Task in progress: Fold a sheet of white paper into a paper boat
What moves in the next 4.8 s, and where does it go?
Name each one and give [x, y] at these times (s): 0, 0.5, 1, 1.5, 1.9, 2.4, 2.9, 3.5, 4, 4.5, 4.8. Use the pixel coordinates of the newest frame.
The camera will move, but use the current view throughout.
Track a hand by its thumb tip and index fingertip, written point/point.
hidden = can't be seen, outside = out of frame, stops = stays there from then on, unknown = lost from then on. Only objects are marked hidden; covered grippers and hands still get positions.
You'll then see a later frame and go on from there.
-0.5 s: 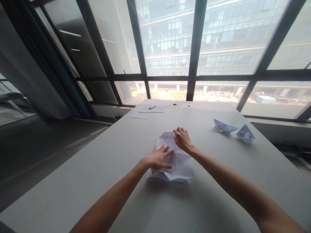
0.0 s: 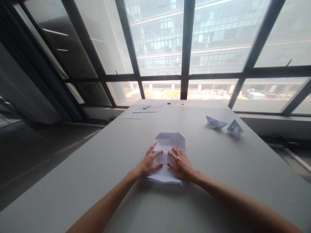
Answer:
white paper boat: [216, 123] [216, 123] [216, 123] [216, 123] [216, 122] [189, 155] [191, 160] [194, 161] [200, 144] [199, 148] [200, 150]
left hand: [162, 164]/[163, 152] [174, 139]/[174, 131] [177, 138]/[179, 134] [183, 139]/[185, 138] [188, 146]/[190, 148] [188, 144]/[186, 142] [194, 151]/[194, 149] [195, 151]/[194, 151] [183, 139]/[182, 139] [194, 146]/[192, 138] [192, 144]/[193, 147]
right hand: [169, 164]/[168, 152] [167, 168]/[165, 154] [164, 176]/[164, 160] [203, 133]/[201, 131] [215, 126]/[213, 128] [188, 156]/[187, 150] [198, 153]/[192, 152] [197, 153]/[198, 156] [213, 141]/[213, 142] [211, 141]/[212, 143] [216, 141]/[220, 143]

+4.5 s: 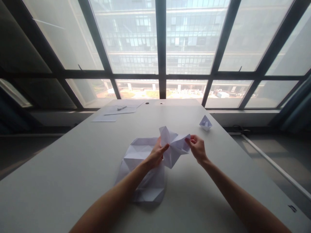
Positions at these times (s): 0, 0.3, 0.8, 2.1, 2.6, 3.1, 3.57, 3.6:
white paper boat: [174, 146] [175, 149] [178, 150] [180, 136] [150, 160] [139, 171] [144, 170] [144, 170]
left hand: [170, 145]/[169, 137] [169, 143]/[171, 146] [171, 146]/[174, 148] [162, 140]/[163, 139] [141, 176]/[141, 174] [115, 191]/[125, 205] [156, 149]/[157, 153] [161, 148]/[162, 152]
right hand: [186, 138]/[187, 139] [190, 137]/[193, 138] [188, 139]/[189, 143] [201, 140]/[202, 140] [170, 134]/[173, 132] [148, 163]/[149, 154] [187, 136]/[188, 130] [193, 133]/[193, 127]

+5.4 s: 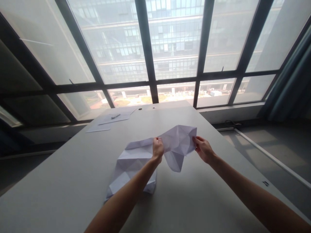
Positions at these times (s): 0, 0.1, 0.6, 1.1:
white paper boat: [178, 145] [179, 144] [191, 140] [179, 136]
left hand: [161, 136]/[161, 138] [160, 135]/[159, 136] [182, 146]/[185, 152] [177, 143]/[177, 145]
right hand: [192, 138]/[192, 138] [194, 137]/[195, 137] [198, 134]/[198, 134] [188, 148]/[189, 146]

